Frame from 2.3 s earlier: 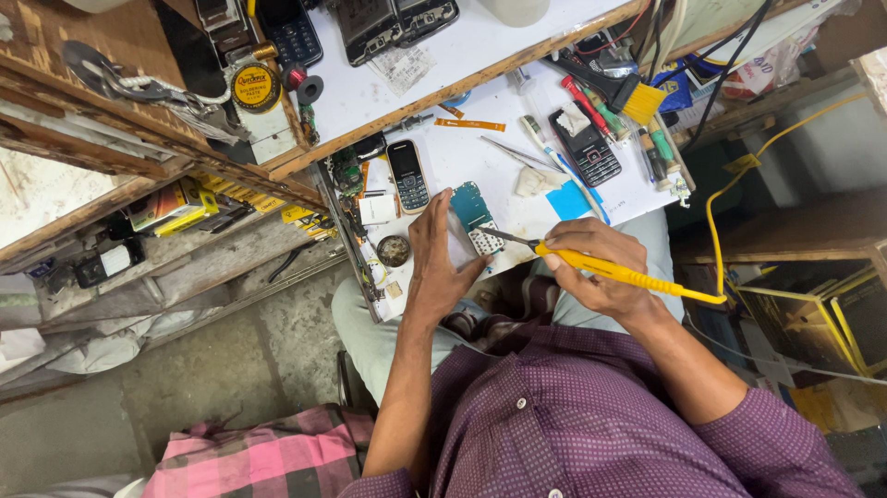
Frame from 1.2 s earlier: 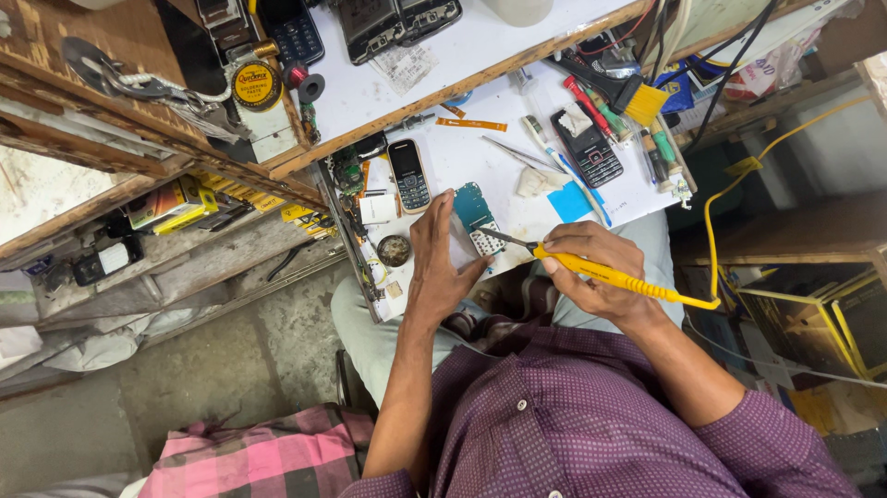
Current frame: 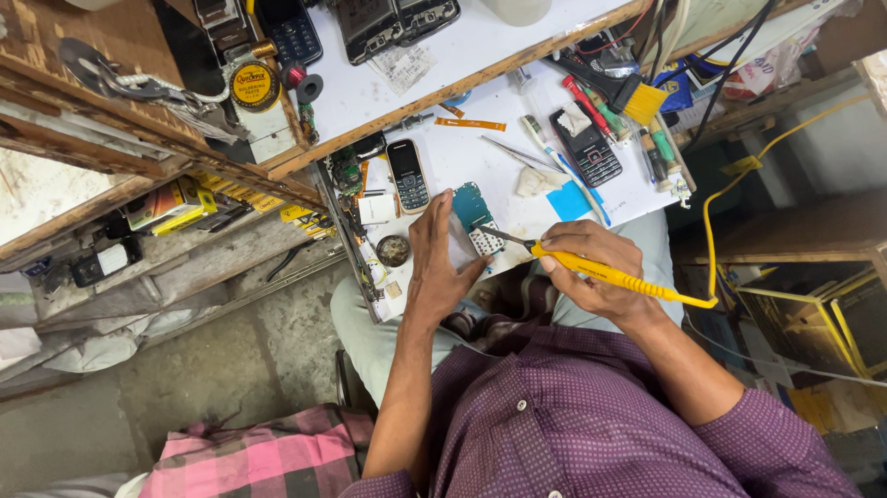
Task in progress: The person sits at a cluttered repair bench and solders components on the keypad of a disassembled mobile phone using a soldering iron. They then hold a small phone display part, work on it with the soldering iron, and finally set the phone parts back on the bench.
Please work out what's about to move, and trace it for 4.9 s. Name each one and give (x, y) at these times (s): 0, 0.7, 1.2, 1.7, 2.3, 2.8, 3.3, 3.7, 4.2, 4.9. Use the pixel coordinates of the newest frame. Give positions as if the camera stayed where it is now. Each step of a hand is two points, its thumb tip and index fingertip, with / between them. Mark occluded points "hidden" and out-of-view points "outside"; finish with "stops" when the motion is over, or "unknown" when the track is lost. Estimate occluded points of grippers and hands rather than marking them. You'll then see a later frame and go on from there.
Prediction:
yellow soldering iron: (596, 270) (597, 270) (602, 272) (618, 272) (617, 270) (610, 266) stops
right hand: (545, 256)/(549, 243) (543, 256)/(546, 244) (547, 256)/(553, 247) (567, 250)/(575, 242) (566, 250)/(574, 241) (561, 247)/(569, 239) stops

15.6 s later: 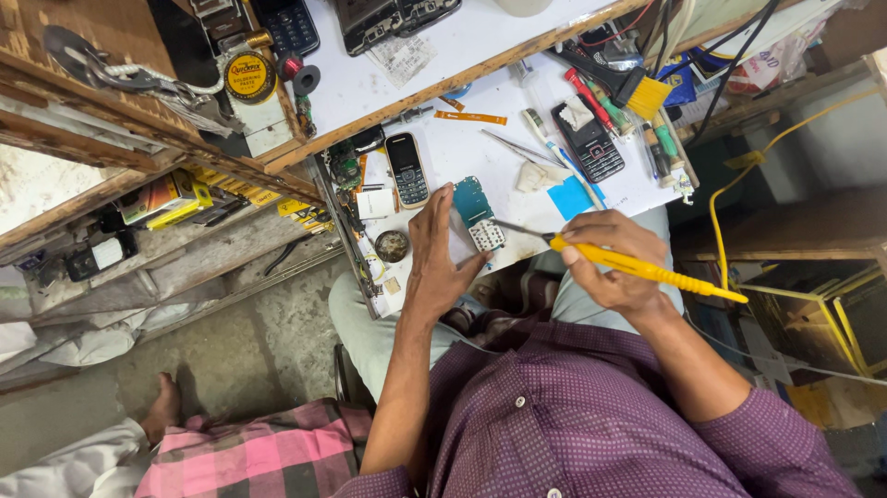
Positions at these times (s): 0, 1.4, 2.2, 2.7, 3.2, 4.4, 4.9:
yellow soldering iron: (619, 261) (712, 237) (727, 230) (705, 221) (689, 228) (641, 232) (632, 230)
small phone display with orange ribbon: (376, 203) (376, 203) (376, 203) (379, 203) (369, 206) (462, 250) (454, 240)
left hand: (490, 257)/(446, 189) (505, 254)/(472, 182) (499, 251)/(471, 199) (389, 222)/(380, 188) (369, 228)/(358, 189) (448, 247)/(446, 223) (436, 237)/(430, 220)
right hand: (565, 244)/(571, 234) (663, 218)/(671, 208) (675, 212)/(687, 201) (664, 203)/(677, 195) (646, 209)/(660, 200) (601, 216)/(611, 208) (593, 215)/(606, 195)

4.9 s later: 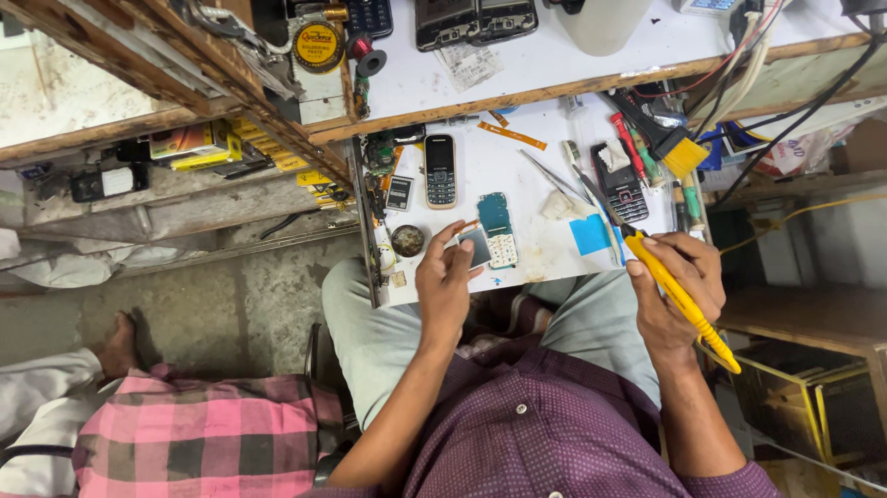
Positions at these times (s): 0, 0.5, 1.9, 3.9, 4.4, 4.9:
small phone display with orange ribbon: (473, 248) (501, 221) (483, 252) (497, 252) (501, 249) (498, 259)
teal phone circuit board with white keypad: (498, 231) (523, 213) stops
left hand: (467, 243)/(463, 224) (498, 219)/(492, 199) (479, 261)/(472, 244) (505, 252)/(497, 235) (500, 252)/(495, 235) (489, 269)/(482, 255)

